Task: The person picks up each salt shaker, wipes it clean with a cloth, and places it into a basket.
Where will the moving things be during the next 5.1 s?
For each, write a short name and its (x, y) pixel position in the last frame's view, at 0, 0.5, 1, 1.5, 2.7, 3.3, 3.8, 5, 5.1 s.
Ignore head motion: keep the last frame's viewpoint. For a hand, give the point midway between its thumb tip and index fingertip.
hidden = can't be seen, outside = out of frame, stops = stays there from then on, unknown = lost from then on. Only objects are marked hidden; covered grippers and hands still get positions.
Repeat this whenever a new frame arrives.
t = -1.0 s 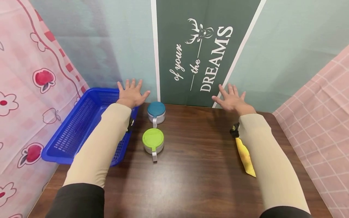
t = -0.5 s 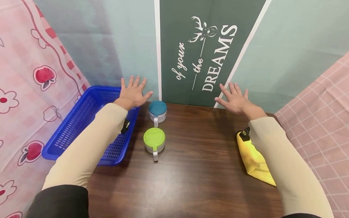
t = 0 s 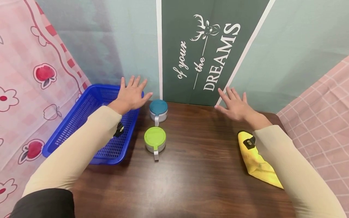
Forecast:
left hand: (151, 85) (152, 89) (154, 96) (159, 109) (160, 139) (153, 149) (156, 155) (161, 157) (160, 157)

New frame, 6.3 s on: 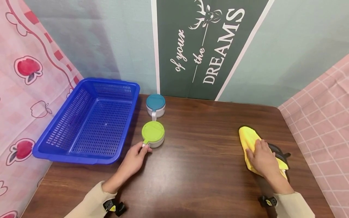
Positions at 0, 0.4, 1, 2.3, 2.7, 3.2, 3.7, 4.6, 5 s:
salt shaker with green lid: (153, 134) (153, 134) (155, 134) (164, 126) (170, 123) (175, 123) (181, 117) (186, 115) (186, 114)
yellow cleaning cloth: (261, 153) (261, 152) (259, 149) (239, 133) (227, 128) (219, 129) (211, 125) (201, 121) (199, 119)
left hand: (152, 149) (151, 149) (151, 148) (158, 141) (164, 137) (166, 136) (172, 130) (180, 126) (181, 126)
right hand: (258, 146) (261, 150) (267, 149) (256, 126) (245, 121) (235, 122) (225, 122) (209, 125) (203, 126)

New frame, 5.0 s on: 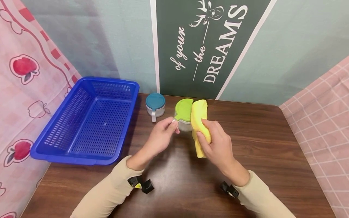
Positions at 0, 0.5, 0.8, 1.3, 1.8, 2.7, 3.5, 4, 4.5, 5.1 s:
salt shaker with green lid: (187, 114) (187, 113) (188, 112) (187, 113) (189, 114) (192, 115) (197, 119) stops
yellow cleaning cloth: (200, 124) (197, 120) (196, 119) (199, 117) (204, 116) (208, 118) (213, 119) stops
left hand: (181, 126) (183, 126) (185, 126) (184, 127) (184, 127) (185, 129) stops
right hand: (204, 127) (196, 128) (196, 128) (202, 125) (209, 123) (217, 116) (219, 110) (217, 110) (219, 112) (218, 116)

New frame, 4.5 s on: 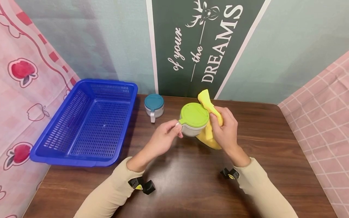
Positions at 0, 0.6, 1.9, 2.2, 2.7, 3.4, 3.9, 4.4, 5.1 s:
salt shaker with green lid: (194, 119) (193, 118) (190, 114) (189, 113) (190, 111) (189, 113) (191, 113) (191, 113) (194, 114)
yellow cleaning cloth: (211, 119) (210, 120) (206, 117) (202, 119) (197, 119) (201, 118) (207, 116) (209, 115) (212, 115)
right hand: (216, 111) (216, 115) (206, 127) (201, 128) (194, 127) (201, 127) (208, 125) (213, 121) (220, 114)

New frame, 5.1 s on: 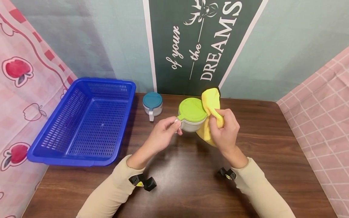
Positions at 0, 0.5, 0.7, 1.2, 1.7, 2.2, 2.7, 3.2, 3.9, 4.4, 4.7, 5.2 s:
yellow cleaning cloth: (211, 114) (213, 113) (214, 113) (213, 114) (211, 115) (206, 117) (199, 118) (196, 117) (205, 115) (209, 116) (211, 115) (213, 115)
right hand: (219, 113) (221, 110) (221, 110) (221, 112) (217, 117) (209, 124) (198, 128) (194, 125) (205, 124) (214, 121) (217, 120) (221, 116)

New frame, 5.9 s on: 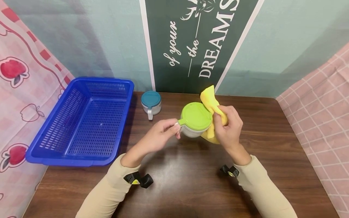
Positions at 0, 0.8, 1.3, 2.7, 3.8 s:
salt shaker with green lid: (196, 120) (199, 122) (199, 122) (204, 131) (205, 132)
yellow cleaning cloth: (214, 111) (213, 107) (214, 107) (200, 111) (189, 114)
left hand: (182, 131) (185, 133) (185, 133) (186, 137) (189, 136)
right hand: (221, 110) (219, 105) (223, 104) (206, 108) (201, 116)

